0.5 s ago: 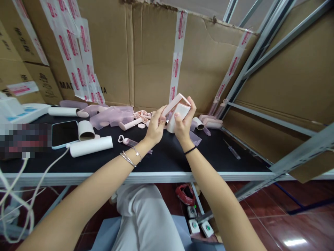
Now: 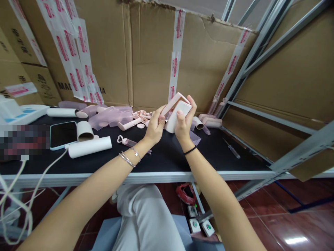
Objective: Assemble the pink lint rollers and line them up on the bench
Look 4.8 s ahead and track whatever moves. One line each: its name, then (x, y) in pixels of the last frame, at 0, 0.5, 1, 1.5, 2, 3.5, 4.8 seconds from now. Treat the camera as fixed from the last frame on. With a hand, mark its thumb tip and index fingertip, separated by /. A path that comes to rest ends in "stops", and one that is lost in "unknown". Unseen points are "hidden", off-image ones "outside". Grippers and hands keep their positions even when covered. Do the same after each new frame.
pink lint roller frame: (172, 104) (170, 110) (172, 109) (167, 109) (168, 113) (173, 110) (165, 115)
white adhesive roll: (177, 116) (178, 114) (179, 113) (172, 114) (172, 115) (175, 116) (170, 120)
pink folding roller handle: (129, 123) (129, 123) (129, 123) (129, 123) (129, 123) (129, 123) (154, 115)
left hand: (165, 116)/(167, 107) (168, 126)/(172, 120) (169, 120)/(171, 119) (175, 123)/(160, 111) (172, 122)/(165, 121) (172, 129)/(166, 110) (154, 111)/(158, 109)
right hand: (179, 112)/(188, 96) (180, 107)/(186, 101) (184, 105)/(189, 100) (180, 106)/(184, 104) (176, 108)/(183, 109) (179, 109)/(184, 110) (171, 108)/(167, 109)

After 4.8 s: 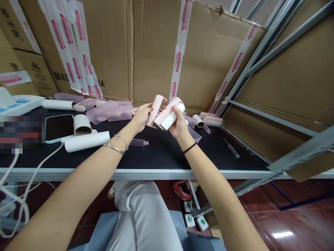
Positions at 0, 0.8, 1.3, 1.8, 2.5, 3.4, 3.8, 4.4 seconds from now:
pink lint roller frame: (166, 112) (166, 116) (144, 103) (158, 111) (153, 106) (167, 119) (172, 117) (214, 148)
white adhesive roll: (172, 117) (170, 118) (150, 103) (162, 112) (158, 108) (173, 120) (178, 118) (220, 148)
pink folding roller handle: (155, 111) (161, 114) (140, 102) (154, 109) (149, 105) (163, 118) (169, 117) (212, 149)
translucent purple roller cover: (195, 135) (195, 135) hidden hidden (175, 105) (174, 117) (180, 116) (223, 146)
small purple bottle with heart ring: (137, 142) (137, 142) (137, 142) (137, 142) (137, 142) (137, 142) (137, 142) (144, 143)
left hand: (155, 107)/(159, 105) (169, 118)/(167, 113) (156, 103)/(152, 104) (165, 115)/(160, 108) (162, 110)/(157, 106) (169, 113)/(168, 111) (162, 129)/(158, 123) (138, 143)/(141, 139)

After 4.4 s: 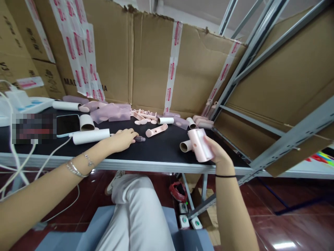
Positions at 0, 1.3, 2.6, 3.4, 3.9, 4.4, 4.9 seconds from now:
pink lint roller frame: (199, 145) (169, 129) (166, 131) (154, 123) (153, 128) (155, 128) (159, 118)
white adhesive roll: (204, 145) (174, 129) hidden (148, 122) (148, 127) (151, 127) (154, 119)
pink folding roller handle: (195, 145) (167, 129) (169, 131) (156, 123) (156, 128) (158, 128) (162, 118)
translucent purple roller cover: (206, 144) (176, 128) (164, 131) (144, 121) (145, 126) (147, 126) (149, 117)
small purple bottle with heart ring: (138, 139) hidden (183, 117) (164, 132) (163, 135) (163, 133) (176, 127)
right hand: (202, 133)/(196, 137) (172, 125)/(174, 122) (174, 124)/(175, 121) (166, 134)/(167, 135) (166, 136)/(166, 137) (166, 135)/(166, 136) (177, 123)/(176, 125)

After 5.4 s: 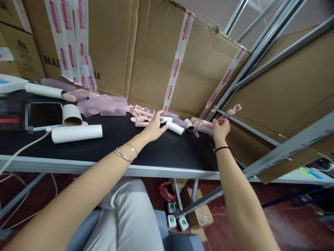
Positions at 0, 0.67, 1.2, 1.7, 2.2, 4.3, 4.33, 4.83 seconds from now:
small purple bottle with heart ring: (225, 116) (210, 119) (211, 116) stops
white adhesive roll: (189, 125) (189, 125) (187, 122) hidden hidden (149, 104) (149, 104) (152, 109)
white adhesive roll: (166, 120) (166, 120) (164, 120) (156, 119) (150, 118) (142, 114) stops
translucent purple roller cover: (180, 122) (180, 122) (180, 122) (180, 122) (161, 124) (163, 124) (163, 124) (181, 128)
left hand: (166, 126)/(163, 112) (162, 128)/(162, 121) (157, 128)/(160, 125) (157, 128)/(159, 126) (152, 121)/(148, 117) (138, 102)/(141, 104) (138, 102)/(141, 104) (143, 105)/(143, 106)
right hand: (214, 120)/(218, 120) (208, 127)/(208, 122) (180, 127)/(183, 121) (175, 132)/(180, 127) (169, 122)/(169, 120) (163, 130)/(167, 121) (165, 128)/(169, 120) (164, 130)/(164, 124)

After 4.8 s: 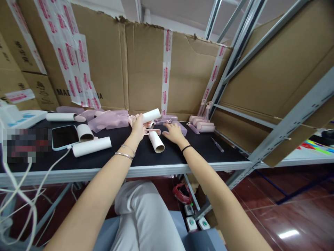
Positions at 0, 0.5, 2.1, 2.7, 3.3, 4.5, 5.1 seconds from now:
pink lint roller frame: (154, 132) (154, 132) (151, 125) (169, 115) (173, 130) (157, 118) (165, 116)
white adhesive roll: (150, 116) (160, 122) (170, 127) (171, 125) (177, 122) (171, 128) (170, 128)
left hand: (142, 114)/(142, 115) (152, 117)/(150, 117) (146, 129)/(147, 129) (161, 127)/(162, 128) (166, 131)/(166, 129) (163, 120)/(157, 122) (163, 121)/(163, 122)
right hand: (165, 133)/(164, 127) (171, 120)/(172, 119) (167, 122)/(168, 123) (172, 118)/(171, 118) (175, 118)/(175, 118) (168, 123)/(167, 119) (168, 122)/(167, 118)

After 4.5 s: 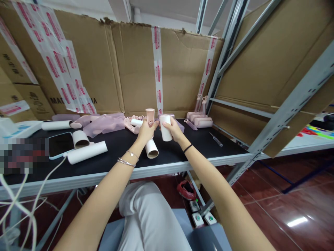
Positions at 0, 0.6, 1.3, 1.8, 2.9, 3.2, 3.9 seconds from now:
pink lint roller frame: (150, 118) (159, 116) (158, 116) (159, 116) (163, 119) (153, 120) (167, 120)
white adhesive roll: (165, 128) (165, 127) (165, 127) (165, 127) (169, 124) (159, 123) (172, 121)
white adhesive roll: (151, 148) (151, 148) (151, 148) (151, 148) (151, 148) (151, 148) (157, 154)
left hand: (157, 119)/(152, 122) (158, 121)/(158, 121) (159, 123)/(158, 118) (160, 123)/(159, 118) (162, 128)/(160, 125) (156, 127)/(156, 123) (156, 163)/(161, 151)
right hand: (162, 123)/(162, 119) (162, 121)/(162, 117) (163, 123)/(162, 116) (164, 122)/(163, 117) (169, 114)/(170, 116) (159, 114)/(161, 116) (176, 113)/(174, 117)

